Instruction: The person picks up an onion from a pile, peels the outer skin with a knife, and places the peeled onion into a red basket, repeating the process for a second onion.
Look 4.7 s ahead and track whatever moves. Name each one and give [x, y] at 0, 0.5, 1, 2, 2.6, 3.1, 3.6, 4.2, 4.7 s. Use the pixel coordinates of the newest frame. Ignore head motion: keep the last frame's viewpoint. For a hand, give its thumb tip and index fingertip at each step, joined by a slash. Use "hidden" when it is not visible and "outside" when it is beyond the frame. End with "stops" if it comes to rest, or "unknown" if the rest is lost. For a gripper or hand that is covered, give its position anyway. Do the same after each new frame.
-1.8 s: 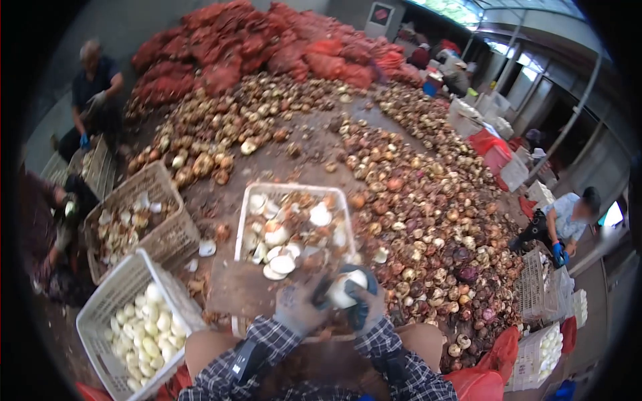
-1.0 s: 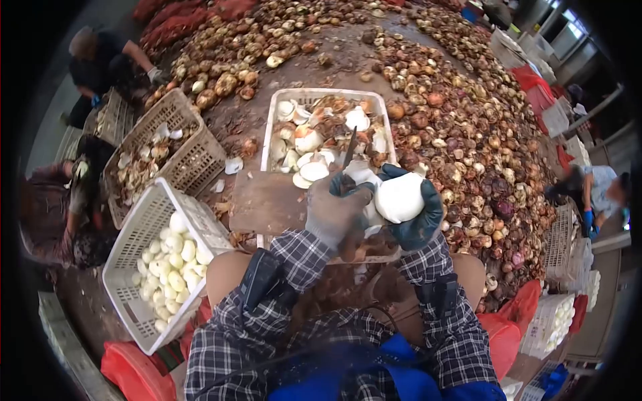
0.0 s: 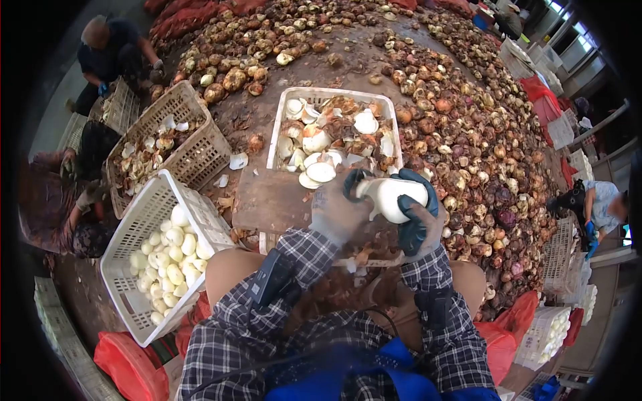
knife with wooden handle: [353, 188] [354, 182] [404, 192] [314, 155] [337, 172] [347, 171] [347, 171] [362, 198] [351, 198]
peeled white onion: [401, 198] [424, 201] [419, 211] [514, 346] [477, 357] hidden hidden hidden hidden
large reddish-brown onion: hidden hidden hidden hidden [475, 282] [467, 278] [488, 249] [400, 215] [395, 224]
left hand: [368, 199]/[362, 178] [368, 187]/[360, 159] [403, 224]/[407, 186] [333, 160]/[329, 144] [347, 178]/[345, 180] [352, 180]/[350, 181] [354, 181]/[350, 183] [379, 206]/[373, 191] [363, 213]/[357, 210]
right hand: [407, 202]/[408, 174] [449, 185]/[413, 169] [442, 193]/[408, 180] [528, 346]/[528, 344] [474, 279]/[478, 283] [460, 276]/[473, 282] [500, 256]/[491, 242] [410, 234]/[410, 197] [386, 243]/[403, 203]

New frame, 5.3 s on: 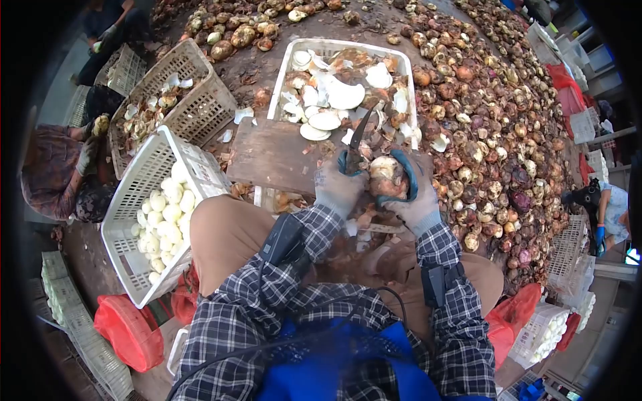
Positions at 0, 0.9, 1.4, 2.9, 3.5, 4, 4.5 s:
knife with wooden handle: [353, 152] [378, 198] [377, 196] [364, 193] [372, 193] [378, 189] [372, 200]
left hand: [359, 171]/[353, 161] [377, 207]/[368, 185] [374, 208]/[364, 185] [363, 199]/[355, 180] [361, 220]/[350, 198] [371, 214]/[359, 195] [369, 201]/[362, 189]
right hand: [383, 203]/[400, 153] [394, 201]/[413, 158] [388, 205]/[417, 155] [378, 207]/[409, 156] [379, 204]/[403, 161] [380, 198]/[406, 158] [384, 198]/[403, 150]

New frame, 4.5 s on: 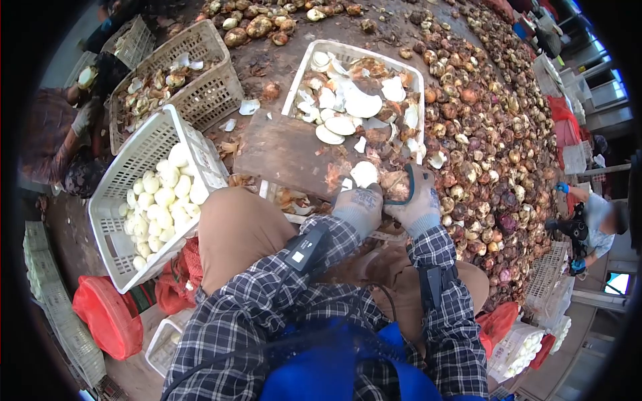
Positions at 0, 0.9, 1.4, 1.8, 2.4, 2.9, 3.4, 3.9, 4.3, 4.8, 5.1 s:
knife with wooden handle: [378, 207] [366, 225] [374, 178] [392, 209] [383, 206] [386, 197] [385, 190] [384, 182] [383, 175] [457, 117] [427, 116]
large reddish-brown onion: [395, 185] [406, 204] [403, 202] [403, 199] [399, 196] [399, 194] [402, 187] [414, 194] [461, 184] [489, 176] [491, 178]
left hand: [374, 208]/[367, 196] [375, 202]/[379, 200] [382, 196]/[376, 189] [377, 230]/[372, 210] [374, 222]/[365, 203] [377, 215]/[370, 192] [377, 216]/[374, 201] [375, 227]/[354, 216] [391, 199]/[386, 187] [476, 149]/[466, 125] [451, 147]/[454, 133]
right hand: [389, 207]/[412, 164] [408, 226]/[415, 177] [394, 223]/[417, 182] [390, 219]/[417, 180] [389, 215]/[417, 178] [384, 212]/[422, 179] [388, 209]/[416, 175] [403, 206]/[424, 182] [485, 201]/[465, 168] [462, 192]/[514, 151] [487, 199]/[503, 156]

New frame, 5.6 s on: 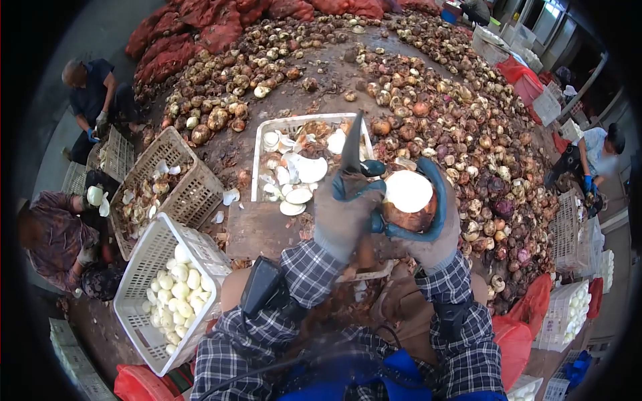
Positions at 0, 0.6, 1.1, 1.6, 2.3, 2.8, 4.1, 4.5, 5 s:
knife with wooden handle: [351, 172] [329, 187] [395, 234] [403, 225] [412, 224] [392, 210] [378, 204] [384, 206] [348, 192]
large reddish-brown onion: [409, 200] [424, 200] [442, 201] [435, 202] [448, 192] [439, 191] [434, 192] [428, 193] [432, 199]
left hand: [377, 192]/[371, 178] [357, 216]/[366, 193] [393, 250]/[399, 219] [393, 253]/[401, 214] [389, 250]/[396, 218] [369, 229]/[370, 189] [377, 228]/[378, 203] [366, 233]/[369, 187] [356, 213]/[352, 204]
right hand: [383, 228]/[430, 166] [448, 219]/[427, 178] [464, 196]/[439, 168] [438, 212]/[440, 168] [476, 206]/[450, 174] [471, 200]/[442, 173] [445, 210]/[444, 169] [437, 208]/[436, 169] [466, 209]/[435, 177]

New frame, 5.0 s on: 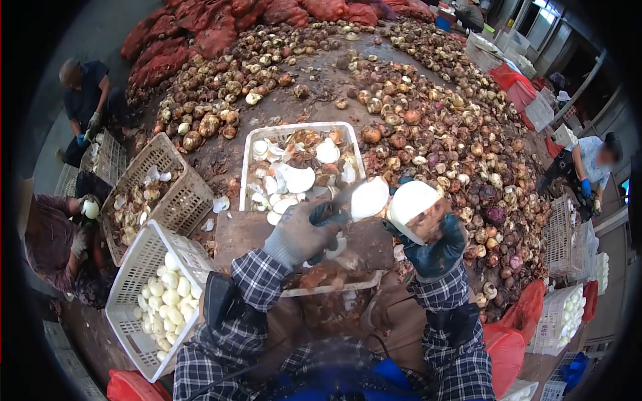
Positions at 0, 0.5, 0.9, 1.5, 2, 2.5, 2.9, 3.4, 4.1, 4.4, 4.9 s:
knife with wooden handle: [333, 204] [307, 192] [298, 190] [379, 226] [360, 213] [357, 215] [346, 220] [333, 195] [344, 196] [338, 243] [328, 235]
large reddish-brown onion: [418, 212] [379, 204] [405, 212] [419, 199] [416, 203] [417, 205] [405, 208] [382, 215] [383, 224] [403, 219] [366, 211]
left hand: [341, 226]/[338, 215] [312, 210]/[330, 196] [329, 194]/[330, 188] [360, 239]/[361, 199] [367, 241]/[369, 200] [355, 240]/[357, 211] [360, 243]/[360, 237] [355, 212]/[353, 200] [337, 209]/[332, 191] [333, 207]/[343, 204] [339, 208]/[338, 194]
right hand: [454, 221]/[422, 189] [404, 232]/[400, 185] [432, 215]/[408, 189] [448, 202]/[420, 182] [408, 230]/[432, 175] [443, 212]/[420, 186] [430, 220]/[413, 186] [407, 217]/[388, 192] [388, 234]/[383, 195] [432, 216]/[396, 187] [358, 232]/[385, 187]

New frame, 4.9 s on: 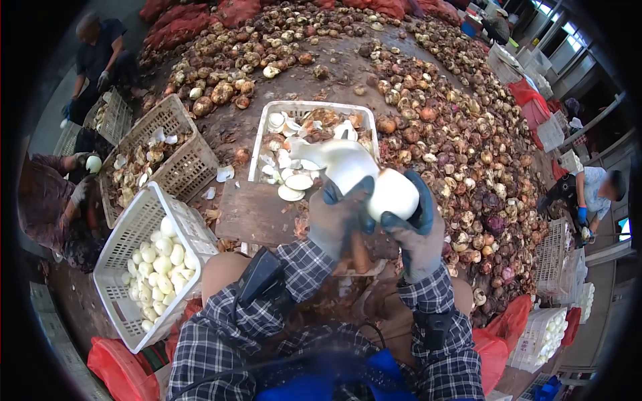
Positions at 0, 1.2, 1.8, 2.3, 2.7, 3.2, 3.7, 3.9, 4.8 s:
knife with wooden handle: [349, 216] [330, 201] [332, 197] [333, 192] [359, 217] [325, 223] [362, 245] [363, 240] hidden
large reddish-brown onion: [392, 196] [492, 373] hidden hidden hidden hidden hidden hidden hidden
mottled yellow-brown onion: hidden [450, 272] [450, 272] [445, 270] [474, 229] [384, 236] [374, 230] stops
left hand: [365, 190]/[363, 175] [347, 190]/[347, 193] [344, 196]/[346, 199] [344, 200]/[341, 198] [362, 228]/[371, 207] [335, 222]/[329, 206] [353, 261]/[349, 238] [353, 261]/[349, 238] [350, 248]/[345, 240]
right hand: [384, 216]/[412, 176] [500, 371]/[500, 368] [444, 272]/[456, 276] [443, 268]/[448, 274] [487, 236]/[474, 220] [381, 256]/[388, 217] [370, 250]/[382, 205] [368, 249]/[381, 203] [368, 250]/[384, 207]

